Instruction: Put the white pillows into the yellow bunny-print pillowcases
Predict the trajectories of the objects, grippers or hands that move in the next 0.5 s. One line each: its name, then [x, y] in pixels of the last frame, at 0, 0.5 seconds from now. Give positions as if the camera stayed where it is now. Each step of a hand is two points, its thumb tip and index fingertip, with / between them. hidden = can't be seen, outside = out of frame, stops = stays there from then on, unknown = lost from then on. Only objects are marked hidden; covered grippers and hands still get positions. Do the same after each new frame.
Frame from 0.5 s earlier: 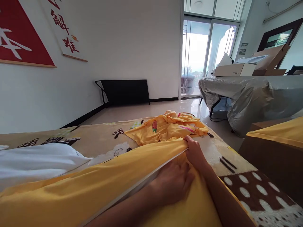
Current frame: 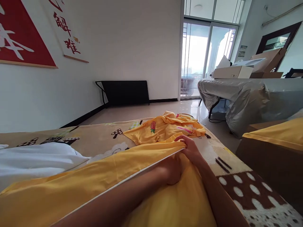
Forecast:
yellow bunny-print pillowcase: [118, 180] [125, 177]
left hand: [182, 169]/[184, 162] [185, 157]/[190, 152]
right hand: [179, 150]/[176, 142] [188, 147]/[182, 141]

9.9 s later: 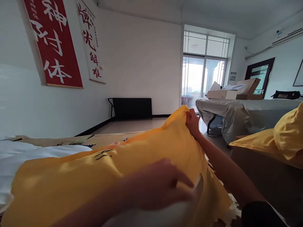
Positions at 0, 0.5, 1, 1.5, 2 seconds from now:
yellow bunny-print pillowcase: [128, 167] [136, 178] [109, 152] [99, 154] [119, 145]
white pillow: [151, 216] [193, 216] [121, 195] [127, 190] [143, 181]
left hand: [187, 180]/[187, 181] [136, 146]/[133, 153] [96, 114]/[79, 120] [167, 105]/[157, 97] [172, 108]/[166, 113]
right hand: [187, 113]/[185, 115] [202, 105]/[199, 107] [185, 102]/[184, 105] [172, 100]/[171, 100] [169, 159]/[166, 149]

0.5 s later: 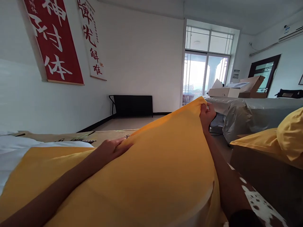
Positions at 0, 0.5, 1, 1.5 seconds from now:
yellow bunny-print pillowcase: [133, 177] [105, 149] [95, 151] [117, 142]
white pillow: [189, 219] [116, 194] [122, 189] [140, 179]
left hand: [133, 144]/[130, 151] [93, 111]/[75, 116] [166, 103]/[157, 94] [172, 106]/[166, 111]
right hand: [203, 103]/[200, 106] [186, 100]/[184, 103] [172, 98]/[171, 98] [168, 158]/[165, 148]

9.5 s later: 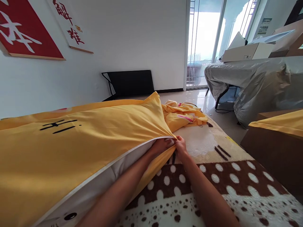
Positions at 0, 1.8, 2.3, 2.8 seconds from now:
yellow bunny-print pillowcase: [88, 148] [100, 144] [87, 136] [88, 162]
white pillow: [97, 186] [105, 178] [90, 171] hidden
right hand: [174, 139]/[174, 139] [170, 141]/[168, 142] [172, 137]/[172, 137] [170, 133]/[165, 138]

